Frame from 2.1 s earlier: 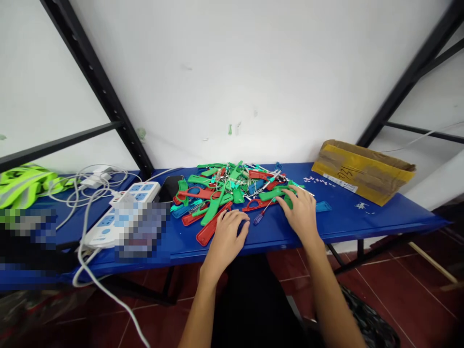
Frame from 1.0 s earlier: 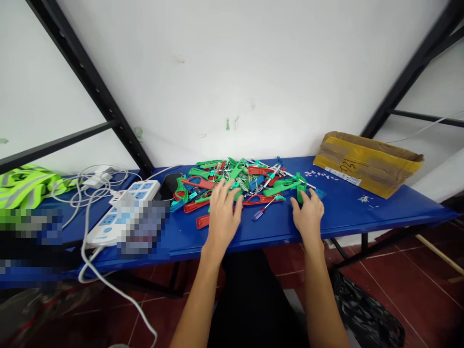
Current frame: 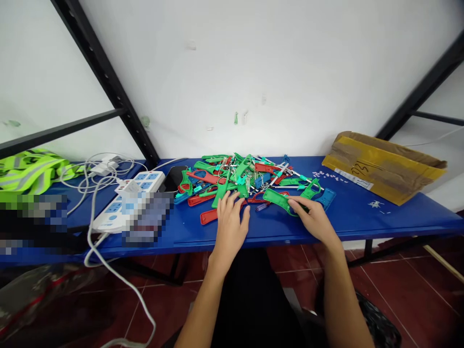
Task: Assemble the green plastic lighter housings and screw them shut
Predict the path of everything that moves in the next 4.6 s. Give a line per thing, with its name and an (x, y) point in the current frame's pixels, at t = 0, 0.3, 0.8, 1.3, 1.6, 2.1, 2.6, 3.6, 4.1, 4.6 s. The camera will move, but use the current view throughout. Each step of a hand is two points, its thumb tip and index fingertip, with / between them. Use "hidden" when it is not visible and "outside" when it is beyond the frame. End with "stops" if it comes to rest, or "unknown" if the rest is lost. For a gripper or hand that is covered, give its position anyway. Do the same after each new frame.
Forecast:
green lighter housing half: hidden hidden hidden (241, 173) (235, 168) (235, 146) (250, 232) (259, 221) stops
green lighter housing half: (279, 201) (278, 204) (276, 205) (287, 196) (282, 205) (288, 198) (292, 206) stops
metal nozzle tube with teal collar: hidden hidden hidden hidden hidden hidden (278, 174) (278, 174) (281, 166) (281, 152)
green lighter housing half, smooth side up: (220, 192) (219, 189) (204, 178) (212, 197) (209, 193) stops
left hand: (246, 206)/(246, 199) (239, 201)/(233, 199) (223, 195)/(216, 190) (244, 193)/(238, 188) (241, 176)/(238, 170) (232, 158)/(231, 142) (252, 238)/(246, 219) (217, 166)/(217, 165) (281, 173)/(280, 174) (278, 158)/(276, 160)
right hand: (287, 200)/(281, 201) (287, 202)/(285, 204) (286, 205)/(284, 205) (291, 198)/(292, 191) (289, 200)/(289, 193) (288, 201)/(287, 186) (262, 236)/(255, 219) unknown

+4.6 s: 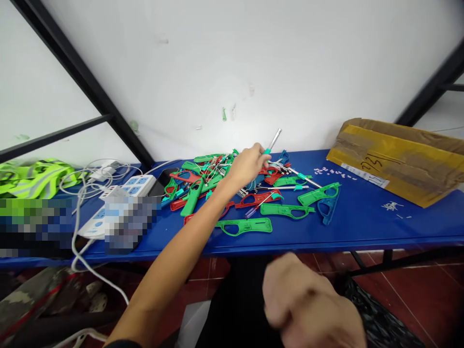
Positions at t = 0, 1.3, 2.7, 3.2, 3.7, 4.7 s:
metal nozzle tube with teal collar: (269, 149) (198, 214) (196, 221) stops
left hand: (267, 156)/(266, 158) (195, 212)/(198, 205) (212, 223)/(217, 222) stops

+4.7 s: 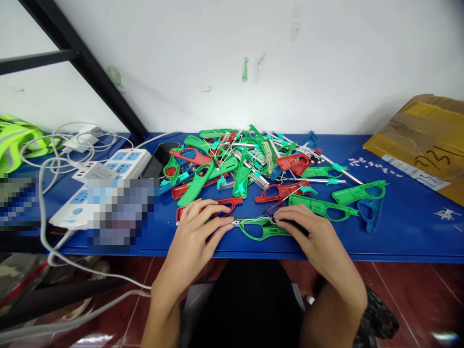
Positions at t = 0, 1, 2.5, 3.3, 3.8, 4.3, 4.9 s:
green lighter housing half: (271, 228) (272, 226) (269, 233) (275, 233) (271, 231) (279, 232) (279, 230)
teal plastic trigger: (221, 182) (221, 182) (220, 184) (248, 219) (252, 228) stops
left hand: (229, 224)/(236, 222) (231, 225)/(234, 210) (217, 176)/(219, 176) (243, 221)/(253, 218) (247, 230)/(255, 229) (250, 225)/(253, 226) (248, 224)/(257, 225)
right hand: (279, 221)/(272, 224) (278, 228)/(277, 228) (276, 231)/(275, 232) (278, 229)/(276, 232) (273, 231)/(267, 230) (274, 229)/(269, 230) (276, 228)/(270, 229)

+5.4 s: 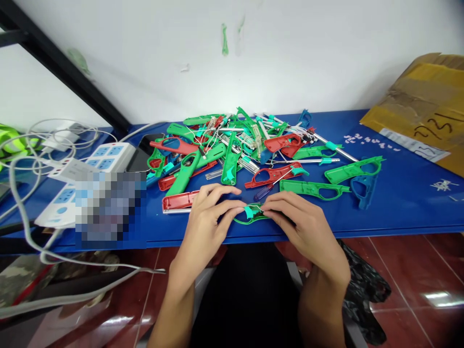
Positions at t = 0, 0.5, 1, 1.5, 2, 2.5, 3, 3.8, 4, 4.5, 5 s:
green lighter housing half: (262, 213) (263, 213) (259, 210) (257, 209) (257, 208) (256, 208) (254, 208) (256, 208) (255, 208) (257, 209) (253, 207)
metal nozzle tube with teal collar: (194, 211) (194, 212) (192, 212) (190, 213) (190, 216) (190, 216) (189, 216) (189, 216) (188, 216) (185, 221) (187, 216)
left hand: (241, 207)/(250, 206) (242, 222)/(251, 207) (245, 224)/(251, 204) (246, 223)/(248, 203) (247, 222)/(248, 204) (244, 215)/(247, 205) (244, 215)/(243, 202) (249, 222)/(239, 208) (249, 223)/(240, 211) (248, 222)/(242, 206) (247, 219)/(236, 206)
right hand: (266, 211)/(261, 213) (266, 213)/(261, 214) (265, 212)/(261, 213) (262, 212)/(259, 215) (261, 212)/(257, 216) (261, 211)/(257, 211) (266, 214)/(252, 213) (269, 217)/(256, 212) (264, 219)/(258, 214) (257, 218)/(251, 202) (253, 216)/(244, 205)

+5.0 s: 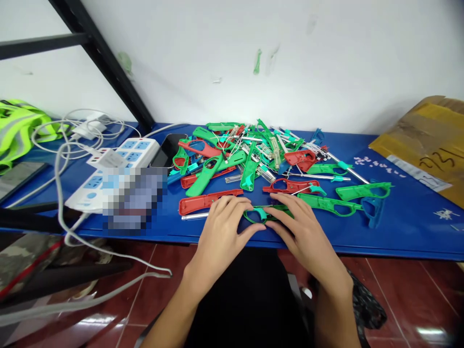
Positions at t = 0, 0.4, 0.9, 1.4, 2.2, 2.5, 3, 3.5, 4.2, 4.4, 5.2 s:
metal nozzle tube with teal collar: (210, 215) (211, 213) (207, 217) (210, 215) (214, 209) (218, 207) (215, 210) (215, 208) (202, 217) stops
clear lighter fuel tank: hidden hidden hidden hidden (267, 175) (267, 175) (267, 175) (267, 175) (267, 175) (266, 167) (348, 223)
left hand: (262, 225)/(254, 211) (261, 224)/(252, 209) (257, 228)/(252, 212) (235, 212)/(241, 214) (241, 209)/(241, 211) (243, 209)/(244, 211) (247, 221)/(245, 209) (242, 224)/(248, 207) (245, 231)/(238, 208) (240, 229)/(234, 208) (229, 225)/(236, 206)
right hand: (269, 223)/(261, 211) (270, 222)/(266, 212) (269, 226)/(267, 215) (268, 225)/(266, 216) (271, 226)/(268, 221) (272, 225)/(269, 222) (273, 221)/(270, 212) (273, 220)/(272, 204) (273, 179)/(274, 181) (265, 175)/(263, 173) (352, 230)/(365, 218)

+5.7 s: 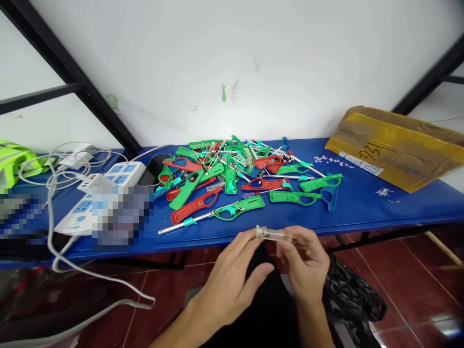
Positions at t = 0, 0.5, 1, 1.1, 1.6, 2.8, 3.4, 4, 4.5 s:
clear lighter fuel tank: (273, 235) (243, 232) (248, 243) (249, 243) (235, 240) (224, 249) (225, 248) stops
small white plastic valve piece: hidden hidden (340, 162) (342, 161) (293, 186) (231, 250) stops
left hand: (262, 260)/(268, 238) (252, 233)/(257, 235) (258, 244)/(259, 254) (259, 246)/(259, 256) (234, 241)/(243, 237) (225, 248)/(233, 239) (224, 247)/(233, 241) (225, 244)/(231, 240) (229, 244)/(232, 239)
right hand: (282, 237)/(286, 231) (353, 158)/(349, 162) (341, 162)/(341, 164) (343, 158)/(343, 162) (298, 176)/(296, 173) (236, 243)/(234, 250) (235, 239)/(232, 247) (233, 241)/(234, 255) (236, 240)/(234, 253)

